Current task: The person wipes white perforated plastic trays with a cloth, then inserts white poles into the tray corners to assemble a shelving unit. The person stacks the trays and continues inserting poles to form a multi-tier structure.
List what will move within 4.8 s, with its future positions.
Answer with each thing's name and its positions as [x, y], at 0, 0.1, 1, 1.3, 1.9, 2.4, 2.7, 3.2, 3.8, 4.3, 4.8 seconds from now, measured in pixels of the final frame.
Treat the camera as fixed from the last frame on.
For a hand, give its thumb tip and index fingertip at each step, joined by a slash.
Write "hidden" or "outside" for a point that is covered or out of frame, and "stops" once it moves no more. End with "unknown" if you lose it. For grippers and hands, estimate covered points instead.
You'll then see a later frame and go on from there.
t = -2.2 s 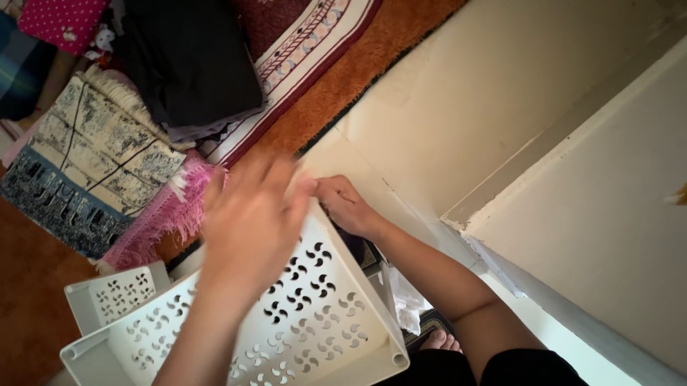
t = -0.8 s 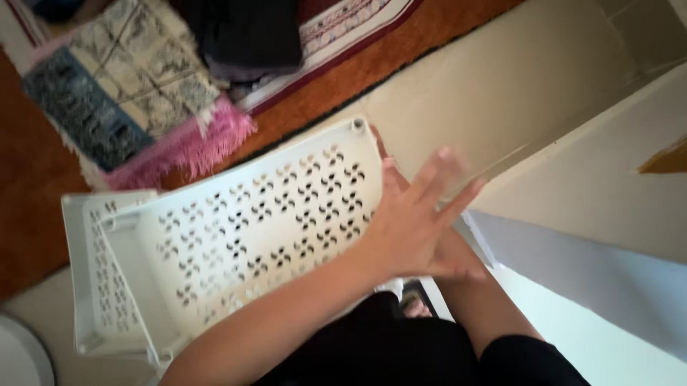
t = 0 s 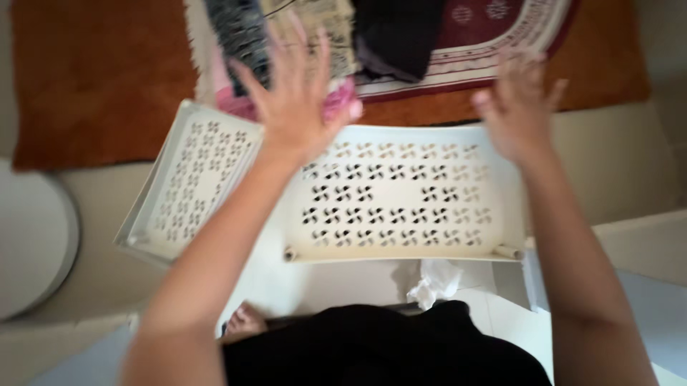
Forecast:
white pole: hidden hidden hidden hidden hidden hidden hidden [102, 204] [175, 198] [197, 195] [245, 116]
left hand: [364, 103]/[316, 30] [356, 122]/[318, 59] [341, 244]/[291, 151] [317, 142]/[245, 44] [323, 92]/[299, 48] [214, 201]/[215, 193] [207, 184]/[205, 176] [127, 165]/[129, 151] [129, 180]/[115, 148] [150, 186]/[144, 163] [221, 143]/[177, 78]
right hand: [477, 92]/[507, 47] [490, 90]/[521, 43] [455, 204]/[492, 148] [542, 100]/[613, 42] [490, 75]/[525, 33] unknown

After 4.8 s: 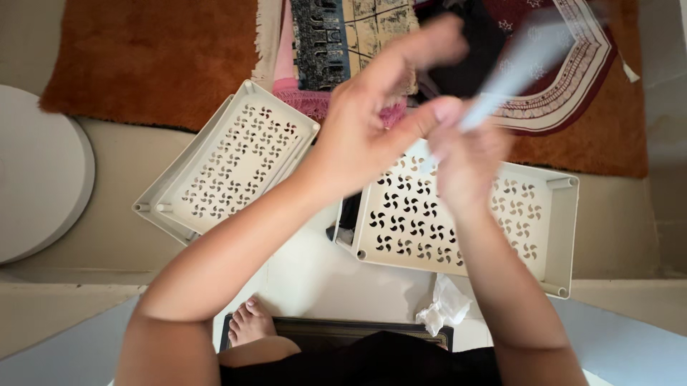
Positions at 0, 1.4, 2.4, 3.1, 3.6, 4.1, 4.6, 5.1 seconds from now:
white wheeled tray rack: [456, 223] [456, 223] [456, 223] [456, 223] [456, 223] [473, 219] [476, 233] [506, 229]
white pole: [496, 94] [456, 94] [450, 97] stops
white pole: hidden hidden [359, 196] [383, 178] [523, 221] [470, 295] [457, 335] [332, 256]
white pole: hidden hidden [297, 154] [319, 158] [316, 167] [359, 228] [363, 223] [481, 92]
white pole: hidden hidden [277, 142] [305, 153] [301, 187] [349, 230] [344, 221] [456, 96]
left hand: [421, 113]/[409, 51] [299, 170]/[293, 152] [344, 139]/[336, 97] [352, 111]/[344, 104] [359, 163]/[350, 157] [390, 205]/[381, 175] [398, 211]/[390, 163] [564, 107]/[563, 109]
right hand: [442, 121]/[441, 132] [529, 93]/[477, 88] [364, 206]/[339, 197] [394, 182]/[371, 191] [489, 205]/[462, 234] [426, 286]/[429, 291] [398, 311]/[414, 308] [465, 247]/[417, 233]

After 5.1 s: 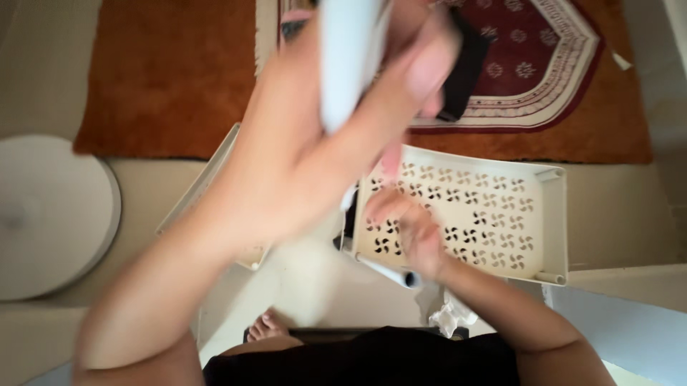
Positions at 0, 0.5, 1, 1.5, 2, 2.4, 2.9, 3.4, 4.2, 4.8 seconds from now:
white wheeled tray rack: [459, 217] [459, 217] [459, 217] [459, 217] [459, 217] [422, 193] [403, 199] [404, 200] [425, 189] [400, 189]
white pole: [360, 75] [678, 91] [613, 116] [588, 136] [613, 155] outside [656, 105] [617, 108] [645, 110] [645, 110]
white pole: hidden [565, 63] [575, 108] [563, 116] [545, 105] [509, 127] [462, 155] [467, 154] outside [668, 242]
left hand: [413, 77]/[429, 81] outside [594, 86]/[595, 79] [572, 121]/[576, 109] [548, 98]/[544, 91] [510, 132]/[498, 137] [474, 153]/[469, 153] [474, 152]/[469, 150] [517, 271]/[541, 203] [465, 241]/[487, 218]
right hand: [423, 221]/[386, 216] [624, 110]/[606, 104] [562, 163]/[544, 150] [535, 184]/[514, 170] [628, 201]/[592, 173] outside [661, 108]/[619, 115] [612, 115]/[579, 119] outside/[624, 239] [622, 259]/[572, 257]

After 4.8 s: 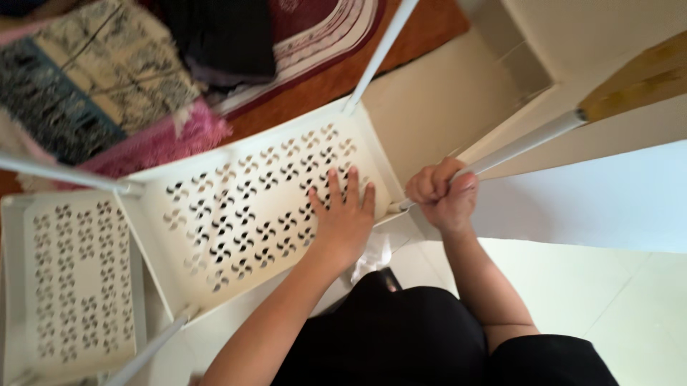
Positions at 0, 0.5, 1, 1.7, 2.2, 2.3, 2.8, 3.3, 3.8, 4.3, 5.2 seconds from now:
white wheeled tray rack: [263, 206] [263, 206] [262, 202] [254, 203] [256, 207] [255, 211] [236, 213] [115, 302] outside stops
white perforated tray with capped corners: [75, 281] [75, 281] [75, 281] [75, 281] [75, 281] [75, 281] [75, 281] [75, 281] [87, 272] outside [246, 43]
white pole: [492, 161] [492, 128] [532, 188] [501, 184] [478, 195] [471, 203] [464, 184] [399, 159] [390, 175] stops
left hand: [357, 216]/[368, 182] [353, 218]/[367, 182] [365, 217]/[369, 177] [391, 240]/[404, 154] [383, 234]/[397, 166] [381, 233]/[394, 167] [319, 220]/[330, 195] [284, 252]/[300, 238] [155, 292]/[157, 292] outside outside
right hand: [475, 182]/[444, 192] [484, 159]/[454, 157] [492, 169]/[468, 173] [466, 189]/[446, 200] [432, 198]/[425, 203] [428, 199]/[421, 204] [423, 186]/[428, 172] [382, 159]/[393, 160] [336, 290]/[328, 262] [314, 200]/[292, 143] [425, 16]/[413, 4]

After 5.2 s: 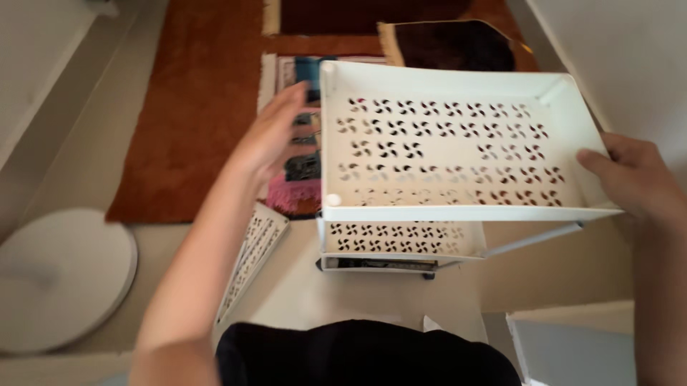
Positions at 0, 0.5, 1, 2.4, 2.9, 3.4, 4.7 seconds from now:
white perforated tray with capped corners: [456, 145] [455, 152] [455, 153] [183, 145] [179, 188] stops
white perforated tray with open corners: [252, 252] [252, 252] [252, 252] [252, 252] [252, 252] [252, 252] [193, 229]
bunch of white poles: hidden hidden hidden [233, 258] [233, 258] [237, 241] [247, 203]
left hand: [299, 94]/[308, 91] [334, 79]/[347, 94] [333, 83]/[346, 97] [113, 192]/[128, 179] [177, 217]/[173, 225] [256, 262]/[235, 244] [250, 198]/[248, 196]
right hand: [583, 153]/[575, 148] [574, 159]/[564, 153] [577, 159]/[567, 154] [359, 266]/[352, 244] [280, 274]/[272, 266] [281, 253]/[269, 238] [284, 291]/[280, 289]

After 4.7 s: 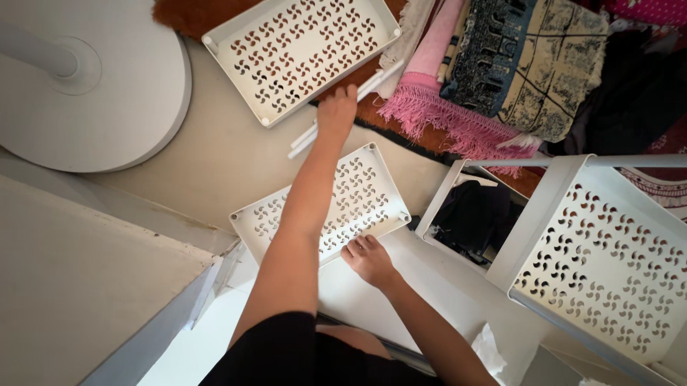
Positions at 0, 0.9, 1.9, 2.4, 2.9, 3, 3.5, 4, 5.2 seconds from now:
white perforated tray with open corners: [327, 209] hidden hidden outside hidden hidden hidden hidden outside
bunch of white poles: [343, 107] hidden [371, 192] [371, 192] [371, 192] [371, 192] [371, 192] [371, 192] hidden
left hand: [349, 100]/[348, 94] [289, 201]/[215, 156] outside outside outside outside outside outside outside
right hand: [353, 255]/[349, 251] [396, 294]/[395, 283] outside outside outside outside outside outside outside

